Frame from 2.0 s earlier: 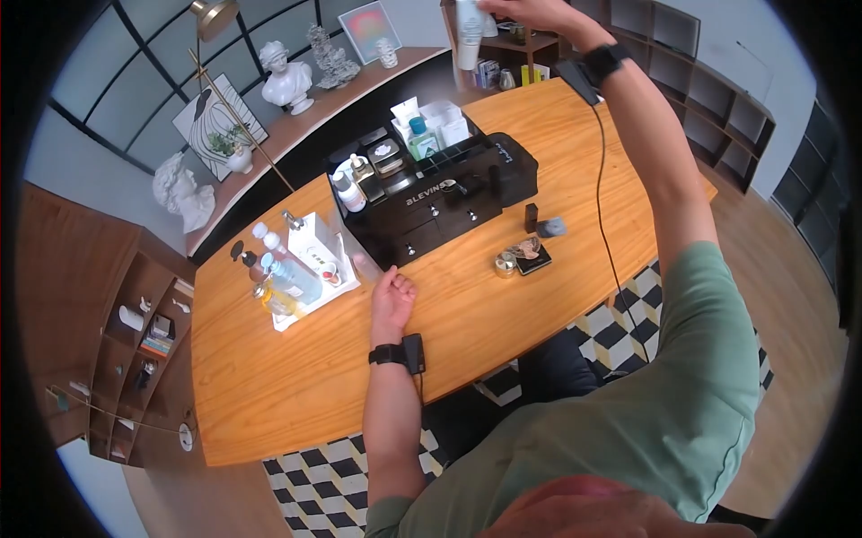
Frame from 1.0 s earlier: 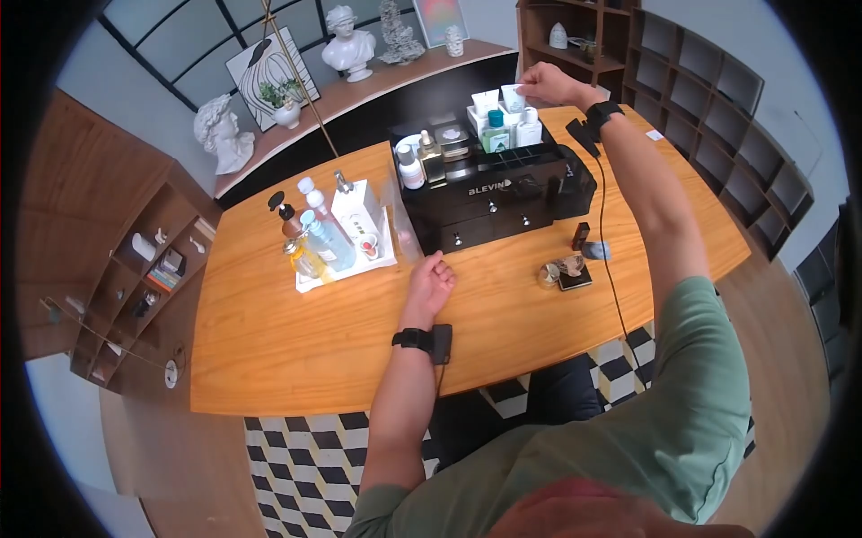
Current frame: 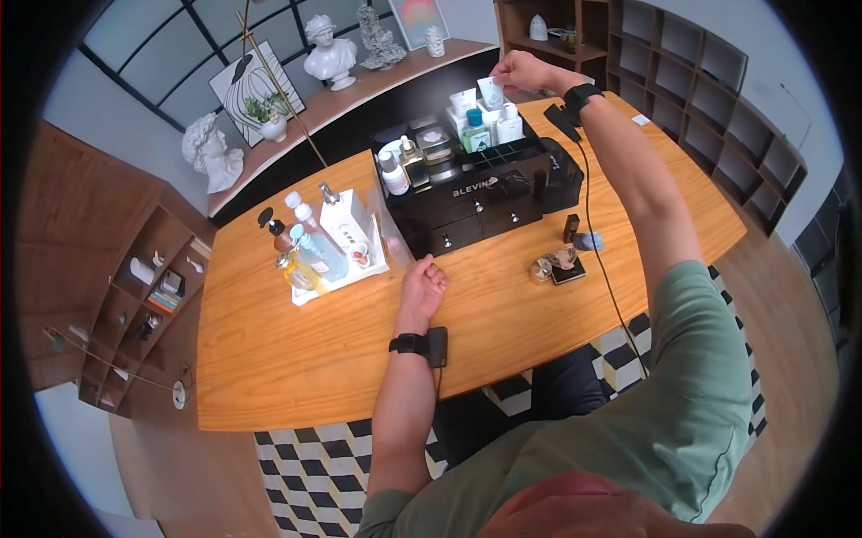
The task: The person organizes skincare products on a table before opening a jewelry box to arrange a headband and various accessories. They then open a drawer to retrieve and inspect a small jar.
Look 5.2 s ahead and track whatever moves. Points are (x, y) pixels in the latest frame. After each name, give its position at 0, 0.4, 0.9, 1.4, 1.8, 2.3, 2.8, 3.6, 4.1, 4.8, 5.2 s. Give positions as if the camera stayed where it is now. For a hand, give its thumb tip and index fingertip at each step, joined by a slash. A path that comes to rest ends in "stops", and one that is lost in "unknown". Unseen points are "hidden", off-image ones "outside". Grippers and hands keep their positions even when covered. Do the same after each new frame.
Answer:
dark rectangular lipstick: (571, 227) (571, 227) (571, 227) (571, 227) (571, 227) (571, 227) (571, 227) (571, 229) (546, 121) (478, 141) (480, 144)
right hand: (496, 78)/(494, 82) (498, 84)/(494, 85) (502, 88)/(491, 85) (499, 88)/(490, 88) (497, 88)/(491, 87) (495, 90)/(490, 88) (561, 123)/(557, 103) (576, 227)/(571, 212) (562, 122)/(556, 100) (483, 135)/(478, 118) (487, 138)/(482, 122)

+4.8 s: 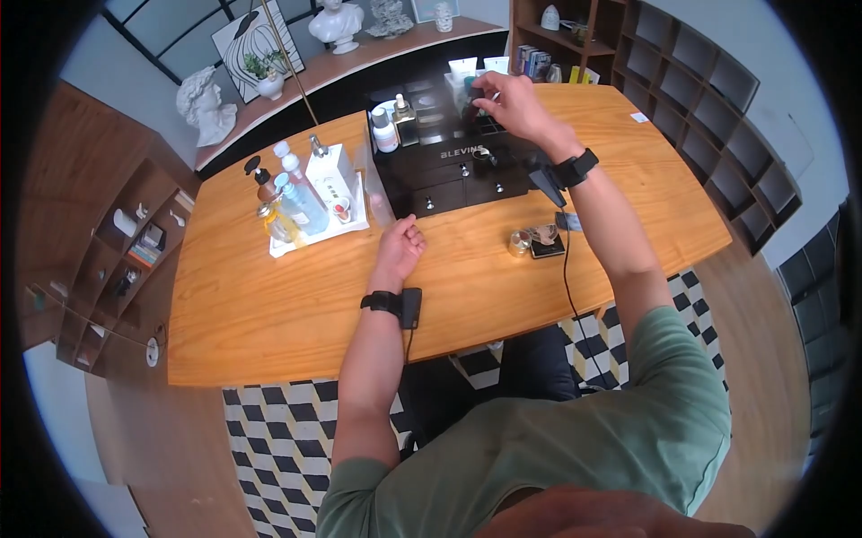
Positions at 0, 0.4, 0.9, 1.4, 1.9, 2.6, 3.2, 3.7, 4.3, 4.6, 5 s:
right hand: (478, 100)/(476, 84) (481, 103)/(479, 88) (473, 115)/(467, 105) (468, 116)/(469, 114) (471, 105)/(476, 101) (471, 111)/(473, 112) (465, 56)/(459, 56) (468, 56)/(456, 56) (471, 57)/(461, 58) (469, 57)/(459, 58) (480, 54)/(472, 54)

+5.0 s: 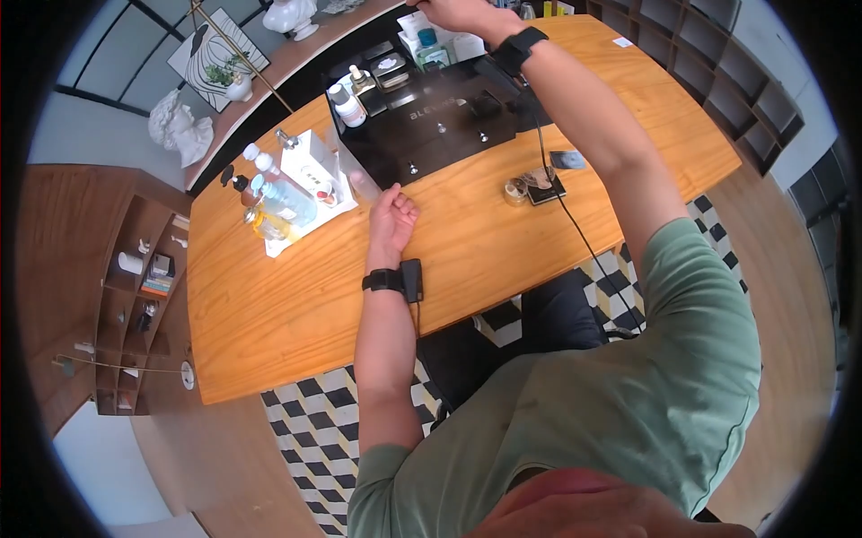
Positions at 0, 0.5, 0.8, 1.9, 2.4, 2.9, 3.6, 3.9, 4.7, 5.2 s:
small clear packet with dark contents: (567, 160) (565, 159) (565, 158) (510, 17) (471, 42) (473, 52) stops
right hand: (427, 3)/(418, 5) (573, 146)/(590, 148) (573, 160)/(587, 158) (544, 19)/(547, 19) (505, 30)/(500, 25) (501, 38)/(493, 36) (494, 38)/(488, 37) stops

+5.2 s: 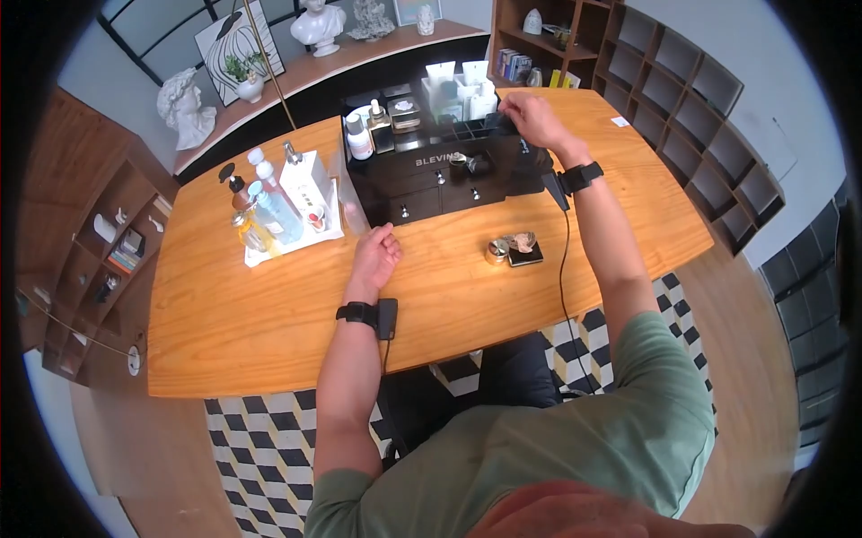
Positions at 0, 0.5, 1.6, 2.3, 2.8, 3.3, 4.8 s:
black square compact with ornate top: (524, 249) (524, 249) (524, 249) (523, 251) (551, 252) (555, 175) (404, 242)
right hand: (508, 109)/(505, 106) (505, 114)/(504, 110) (504, 116)/(502, 101) (533, 272)/(520, 238) (558, 273)/(558, 242) (557, 202)/(563, 160) (417, 261)/(416, 227)

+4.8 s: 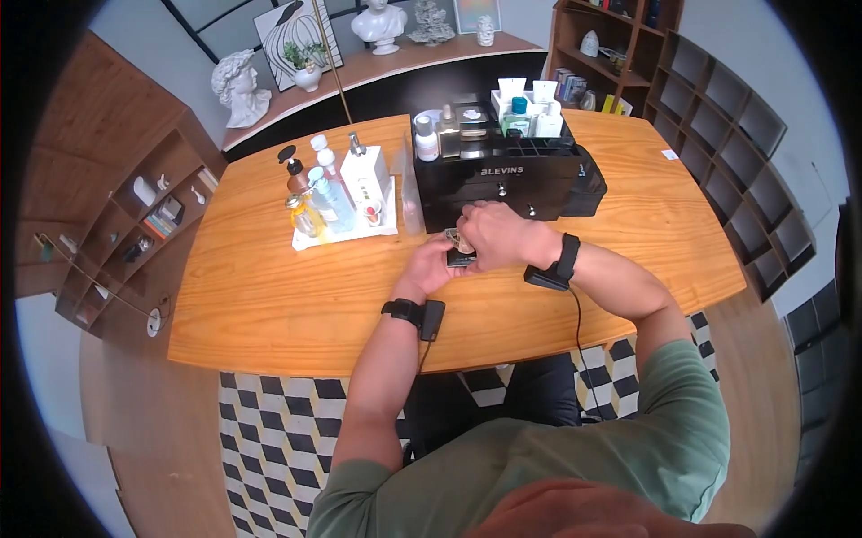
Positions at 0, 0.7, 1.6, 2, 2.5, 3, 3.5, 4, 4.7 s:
glass dropper bottle with gold collar: (448, 129) (448, 136) (425, 149) stops
small white bottle with silver collar: (426, 140) (426, 140) (422, 125) (441, 129) (447, 140) (468, 143) (573, 201) (574, 257) (578, 255)
left hand: (446, 234)/(465, 233) (454, 241)/(460, 235) (457, 243)/(462, 236) stops
right hand: (472, 267)/(475, 234) (439, 111)/(451, 108) (417, 135)/(434, 135) (435, 111)/(423, 101) (447, 126)/(436, 119) (468, 133)/(464, 126) (584, 182)/(576, 169) (579, 255)/(574, 241) (477, 270)/(477, 241)

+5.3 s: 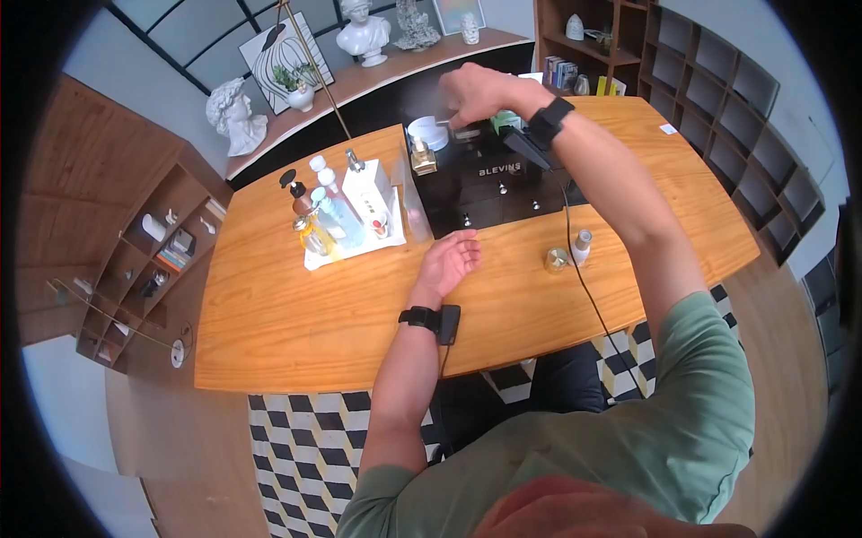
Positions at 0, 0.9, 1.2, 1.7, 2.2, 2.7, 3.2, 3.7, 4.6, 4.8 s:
black square compact with ornate top: (465, 128) (466, 151) stops
glass dropper bottle with gold collar: (422, 157) (422, 157) (422, 157) (421, 156) (424, 138) (435, 141) (420, 145) stops
right hand: (457, 123)/(451, 97) (469, 147)/(462, 139) (469, 149)/(463, 142) (430, 163)/(429, 144) (436, 150)/(434, 137) (442, 137)/(437, 124) (423, 144)/(428, 135) (435, 124)/(432, 103) (560, 256)/(559, 256) (556, 256)/(557, 256)

